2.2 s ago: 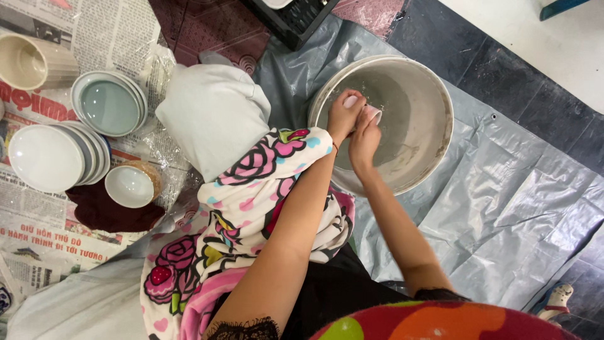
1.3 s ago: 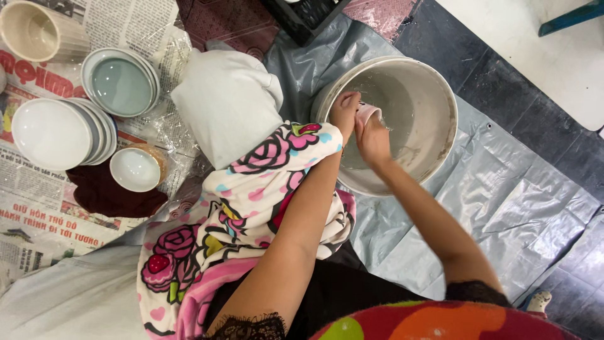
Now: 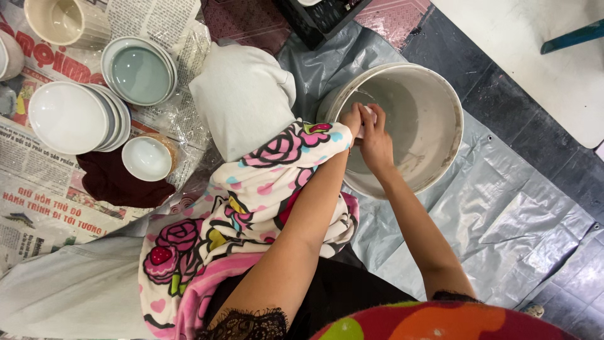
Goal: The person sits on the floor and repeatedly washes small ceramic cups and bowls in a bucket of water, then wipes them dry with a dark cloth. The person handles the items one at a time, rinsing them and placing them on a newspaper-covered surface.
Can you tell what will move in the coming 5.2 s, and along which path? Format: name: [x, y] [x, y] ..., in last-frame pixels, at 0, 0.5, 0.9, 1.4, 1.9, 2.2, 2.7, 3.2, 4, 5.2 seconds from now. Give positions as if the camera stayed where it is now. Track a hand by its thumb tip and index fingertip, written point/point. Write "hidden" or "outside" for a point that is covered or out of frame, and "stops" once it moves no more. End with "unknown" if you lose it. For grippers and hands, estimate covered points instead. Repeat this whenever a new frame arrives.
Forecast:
pink ceramic cup: [364, 121] [357, 116] [360, 107] [372, 108] [376, 112] [378, 109] [371, 112] [383, 117] [431, 130] [77, 189]
dark maroon cloth: [120, 184] [120, 184] [120, 184] [120, 184] [120, 184] [120, 184] [120, 184] [120, 184] [120, 184] [121, 160]
left hand: [356, 100]/[357, 112] [340, 97]/[339, 100] [352, 91]/[354, 100] [363, 93]/[371, 99] [366, 93]/[374, 98] [364, 90]/[371, 95] [352, 95]/[353, 96] [353, 93]/[352, 93] [424, 130]/[426, 114] [104, 149]/[99, 157]
right hand: [358, 140]/[362, 107] [351, 114]/[370, 95] [345, 120]/[371, 95] [384, 98]/[383, 89] [381, 113]/[376, 97] [396, 97]/[379, 95] [368, 104]/[373, 101] [377, 112]/[392, 104] [421, 133]/[439, 120] [65, 191]/[55, 159]

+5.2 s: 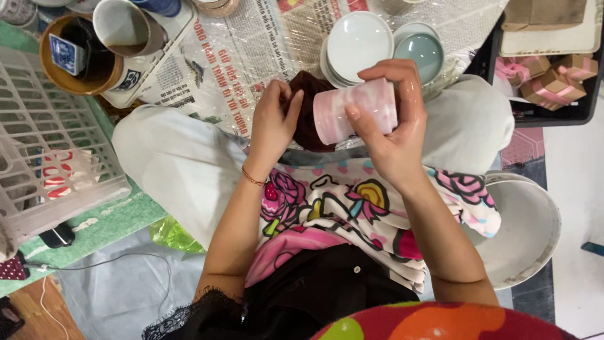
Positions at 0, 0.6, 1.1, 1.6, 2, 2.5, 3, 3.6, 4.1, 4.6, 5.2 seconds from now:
pink ceramic cup: [356, 111] [327, 114] [338, 107] [303, 110] [281, 124] [285, 131] [283, 106] [293, 101] [306, 100] [302, 98] [331, 118]
dark maroon cloth: [308, 111] [295, 103] [301, 104] [278, 106] [292, 110] [293, 121] [288, 113] [292, 117] [295, 106] [303, 115] [302, 119]
left hand: [299, 95]/[287, 98] [274, 94]/[284, 103] [292, 116]/[299, 100] [270, 110]/[297, 85] [247, 120]/[290, 91] [251, 138]/[282, 119] [300, 124]/[294, 101] [296, 118]/[288, 93] [303, 121]/[303, 104] [270, 102]/[285, 84] [247, 86]/[256, 89]
right hand: [351, 107]/[368, 84] [318, 117]/[330, 85] [335, 104]/[346, 79] [306, 127]/[323, 90] [291, 148]/[316, 97] [338, 114]/[320, 108] [279, 138]/[307, 91] [307, 127]/[326, 89] [308, 118]/[330, 80] [310, 130]/[327, 89] [375, 119]/[351, 95]

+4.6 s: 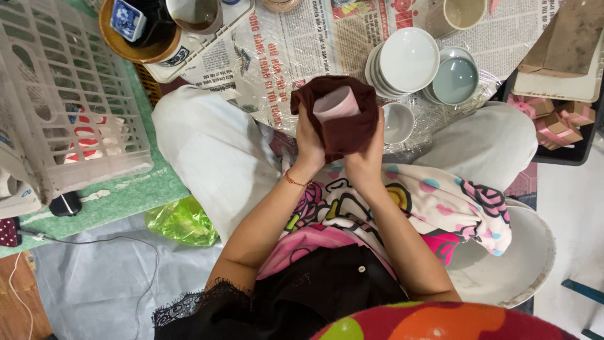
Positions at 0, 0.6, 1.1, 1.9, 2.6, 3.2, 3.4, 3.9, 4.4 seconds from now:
pink ceramic cup: [337, 106] [365, 127] [332, 126] [323, 117] [327, 121] [321, 126] [328, 127] [336, 126] [344, 126]
dark maroon cloth: [337, 121] [339, 123] [368, 138] [358, 141] [357, 148] [346, 162] [376, 173] [346, 141] [361, 151]
left hand: [304, 104]/[319, 92] [291, 85]/[296, 89] [329, 147]/[355, 96] [310, 123]/[346, 125] [323, 132]/[349, 115] [345, 141]/[338, 107] [352, 124]/[335, 96] [343, 131]/[337, 109] [340, 135]/[336, 122]
right hand: [342, 135]/[366, 100] [409, 133]/[385, 110] [354, 143]/[364, 120] [341, 131]/[350, 106] [336, 137]/[353, 109] [357, 155]/[353, 139] [397, 169]/[398, 154] [366, 168]/[360, 150] [369, 179]/[363, 158]

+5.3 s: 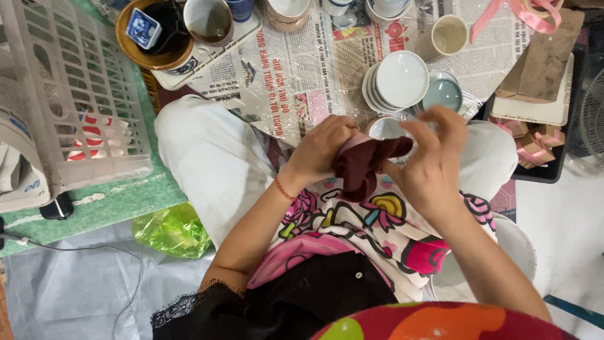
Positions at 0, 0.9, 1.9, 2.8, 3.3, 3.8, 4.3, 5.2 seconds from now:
pink ceramic cup: [354, 144] [361, 158] [359, 154] [354, 169] [345, 170] [352, 143] [347, 169] [357, 169]
dark maroon cloth: [364, 165] [371, 178] [370, 164] [368, 175] [353, 173] [372, 128] [356, 173] [367, 171]
left hand: [355, 157]/[353, 136] [358, 165]/[360, 142] [350, 161]/[354, 136] [363, 195]/[364, 149] [352, 201]/[361, 158] [359, 155]/[346, 127] [347, 194]/[354, 150] [361, 194]/[361, 149]
right hand: [389, 158]/[408, 128] [369, 161]/[379, 141] [373, 186]/[374, 177] [386, 190]/[371, 166] [378, 178]/[365, 169] [363, 144]/[371, 139] [391, 174]/[360, 161] [399, 175]/[364, 162]

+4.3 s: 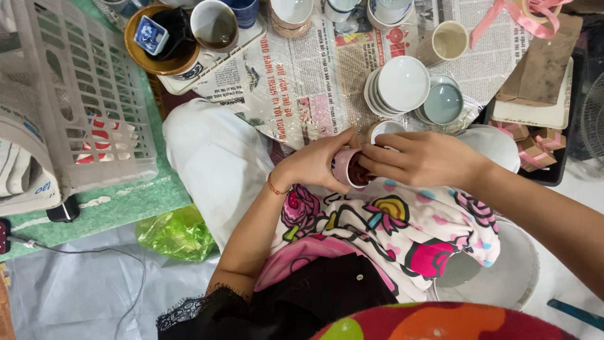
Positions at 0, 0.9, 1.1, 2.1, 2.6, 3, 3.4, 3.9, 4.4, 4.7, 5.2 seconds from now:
pink ceramic cup: [349, 167] [359, 167] [361, 162] [350, 147] [337, 157] [348, 162] [336, 147] [217, 89] [205, 81] [225, 85] [280, 60]
dark maroon cloth: [359, 170] [368, 168] [367, 164] [395, 151] [451, 164] [390, 131] [380, 123] [264, 112] [262, 88] [289, 120] [328, 133]
left hand: [349, 192]/[356, 149] [363, 192]/[364, 148] [368, 185]/[364, 143] [371, 151]/[341, 126] [361, 163]/[326, 134] [373, 166]/[343, 135] [345, 154]/[325, 125] [236, 88]/[199, 74] [222, 84]/[180, 70] [242, 90]/[207, 74] [290, 72]/[254, 34]
right hand: [392, 171]/[363, 158] [401, 173]/[366, 160] [391, 176]/[368, 158] [425, 151]/[425, 152] [528, 140]/[482, 118] [362, 164]/[405, 122] [354, 135]/[381, 114] [259, 121]/[246, 96] [250, 104]/[242, 73] [278, 110]/[277, 99] [287, 47]/[285, 31]

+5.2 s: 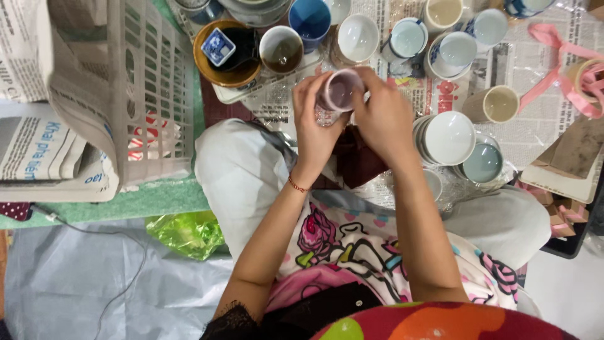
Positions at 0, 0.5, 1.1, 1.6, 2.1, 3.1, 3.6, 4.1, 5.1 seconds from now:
pink ceramic cup: [341, 92] outside outside outside stops
blue-and-white checkered bowl: [527, 6] [527, 6] [527, 6] [527, 6] [527, 6] outside [431, 87] [419, 103] [477, 116]
small tan bowl with white interior: hidden [503, 4] [503, 4] [503, 4] [503, 4] [503, 4] [503, 4] [510, 19] outside
left hand: [351, 108]/[330, 70] [358, 31]/outside [359, 8]/outside [405, 66]/[427, 35] [447, 101]/[456, 78] [440, 53]/[457, 50] [415, 83]/[422, 72] [401, 100]/[412, 84] [598, 269]/outside
right hand: [355, 85]/[356, 69] outside outside [481, 17]/outside [530, 55]/[551, 29] [523, 7]/outside [458, 85]/[484, 36] [511, 49]/[509, 36] outside

